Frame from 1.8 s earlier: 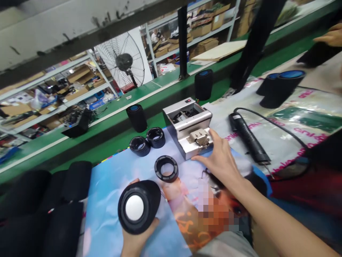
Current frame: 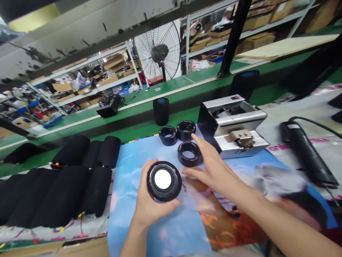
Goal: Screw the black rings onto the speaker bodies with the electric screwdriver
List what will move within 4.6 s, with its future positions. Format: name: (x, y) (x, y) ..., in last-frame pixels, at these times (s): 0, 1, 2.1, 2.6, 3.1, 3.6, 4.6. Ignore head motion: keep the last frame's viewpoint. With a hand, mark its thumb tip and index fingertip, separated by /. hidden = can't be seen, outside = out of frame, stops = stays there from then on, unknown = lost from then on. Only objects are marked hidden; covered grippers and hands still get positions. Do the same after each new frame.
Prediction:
black speaker body with silver disc: (164, 182) (180, 183) (180, 187) (229, 171) (229, 172) (226, 172) (229, 172)
black plastic ring: (189, 153) (180, 181) (177, 188) (228, 171) (228, 172) (225, 172) (229, 173)
black electric screwdriver: (308, 153) (308, 153) hidden outside (308, 154) hidden outside
left hand: (180, 201)/(155, 163) (199, 210)/(173, 159) (197, 205)/(173, 164) (258, 190)/(221, 150) (267, 198)/(217, 150) (250, 198)/(217, 149) (259, 197)/(224, 152)
right hand: (185, 166)/(190, 136) (191, 195)/(167, 153) unknown

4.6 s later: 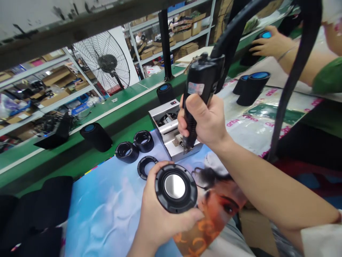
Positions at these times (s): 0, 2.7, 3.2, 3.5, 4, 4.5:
left hand: (200, 208)/(170, 165) (194, 198)/(168, 164) (194, 203)/(169, 166) (195, 205)/(168, 165) (197, 206)/(167, 167) (198, 212)/(170, 167)

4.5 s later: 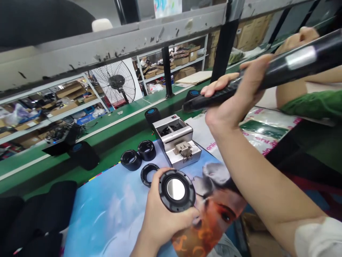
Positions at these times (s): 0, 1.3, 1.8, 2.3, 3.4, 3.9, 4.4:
black speaker body with silver disc: (176, 191) (177, 191) (177, 189) (176, 192) (176, 185) (173, 191) (173, 184)
black electric screwdriver: (262, 77) hidden hidden (209, 102) (202, 120) (199, 114) (195, 107)
left hand: (195, 209)/(171, 171) (196, 207)/(173, 170) (198, 208)/(174, 171) (196, 206)/(170, 170) (207, 212)/(170, 168) (207, 211)/(176, 175) (196, 205)/(171, 173)

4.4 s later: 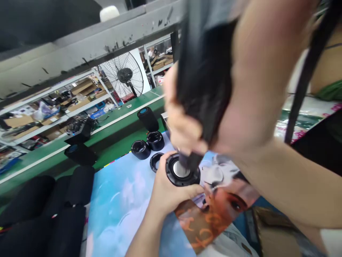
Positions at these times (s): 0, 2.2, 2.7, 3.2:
black speaker body with silver disc: (182, 171) (107, 158) (108, 146) (108, 146)
black plastic ring: (182, 170) (94, 144) hidden hidden
black electric screwdriver: (203, 79) hidden hidden (208, 156)
left hand: (204, 189)/(180, 160) (119, 156)/(104, 147) (88, 138)/(81, 137) unknown

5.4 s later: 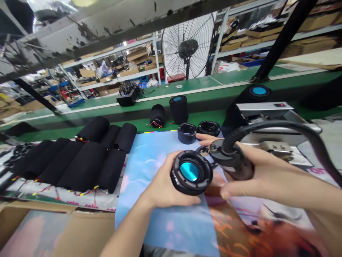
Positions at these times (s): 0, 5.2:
black speaker body with blue disc: (191, 173) (274, 187)
black plastic ring: (191, 171) (243, 187)
left hand: (208, 209)/(188, 153) (312, 223)/(262, 161)

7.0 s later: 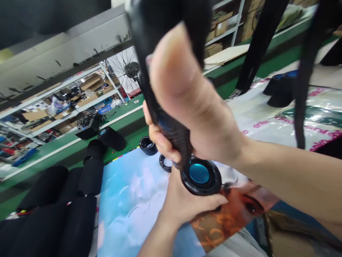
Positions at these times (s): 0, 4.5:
black speaker body with blue disc: (200, 176) (127, 128)
black speaker body with blue disc: (112, 138) (100, 151)
left hand: (231, 198)/(197, 156) (109, 151)/(89, 131)

